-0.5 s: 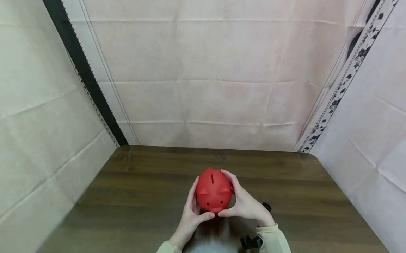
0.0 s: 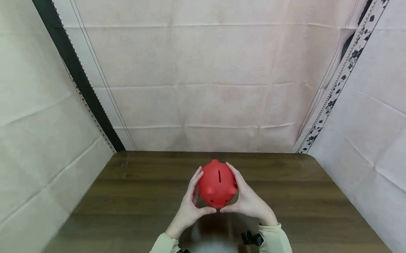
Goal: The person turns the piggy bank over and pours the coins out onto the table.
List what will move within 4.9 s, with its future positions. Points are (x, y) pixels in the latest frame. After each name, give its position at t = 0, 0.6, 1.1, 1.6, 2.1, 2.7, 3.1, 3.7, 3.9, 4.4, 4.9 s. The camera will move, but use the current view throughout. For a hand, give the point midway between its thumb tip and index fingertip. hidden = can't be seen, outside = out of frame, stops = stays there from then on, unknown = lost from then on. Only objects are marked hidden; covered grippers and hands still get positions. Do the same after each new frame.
red piggy bank: (218, 184) (214, 182) (209, 180) (207, 187) (209, 185) (209, 181) (206, 180) (206, 179) (207, 178) (208, 178) (209, 188)
left hand: (208, 190) (205, 187) (199, 181) (197, 184) (199, 183) (200, 185) (197, 185) (196, 184) (196, 184) (197, 181) (199, 187)
right hand: (221, 186) (218, 183) (214, 180) (213, 184) (214, 183) (215, 184) (212, 184) (213, 184) (213, 183) stops

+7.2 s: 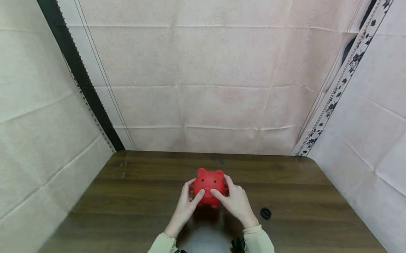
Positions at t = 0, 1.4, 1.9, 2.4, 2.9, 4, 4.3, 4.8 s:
red piggy bank: (210, 187) (205, 180) (209, 181) (212, 182) (217, 185) (208, 180) (206, 180) (211, 179)
right hand: (215, 183) (213, 186) (215, 185) (220, 181) (225, 180) (216, 187) (215, 187) (217, 181)

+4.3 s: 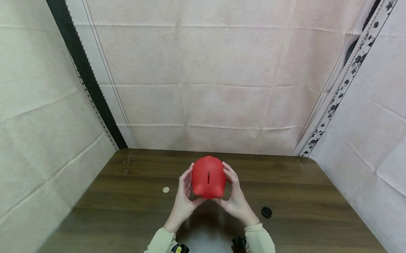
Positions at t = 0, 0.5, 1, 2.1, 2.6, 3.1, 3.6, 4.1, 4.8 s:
red piggy bank: (208, 178) (213, 177) (211, 194) (209, 178) (212, 181) (213, 186) (212, 185) (212, 182) (212, 181)
left hand: (199, 182) (202, 182) (210, 189) (203, 184) (204, 181) (204, 182) (206, 187) (205, 189) (202, 183)

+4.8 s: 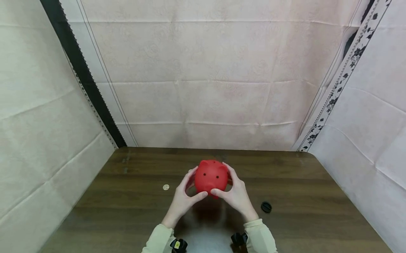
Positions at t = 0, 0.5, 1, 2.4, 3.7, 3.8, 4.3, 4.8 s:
red piggy bank: (211, 178) (216, 188) (210, 183) (210, 176) stops

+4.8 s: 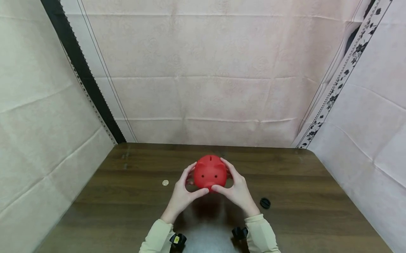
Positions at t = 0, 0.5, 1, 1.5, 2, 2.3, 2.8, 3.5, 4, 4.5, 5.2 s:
red piggy bank: (210, 174) (212, 185) (214, 185) (211, 171) (211, 172) (212, 171) (211, 182) (210, 171) (209, 169) (211, 170) (211, 179)

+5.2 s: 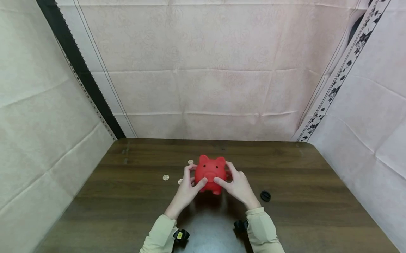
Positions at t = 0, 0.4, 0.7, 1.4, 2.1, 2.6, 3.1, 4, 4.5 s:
red piggy bank: (211, 174) (211, 181) (209, 172) (212, 166) (212, 167) (211, 175) (209, 171) (210, 166) (208, 166)

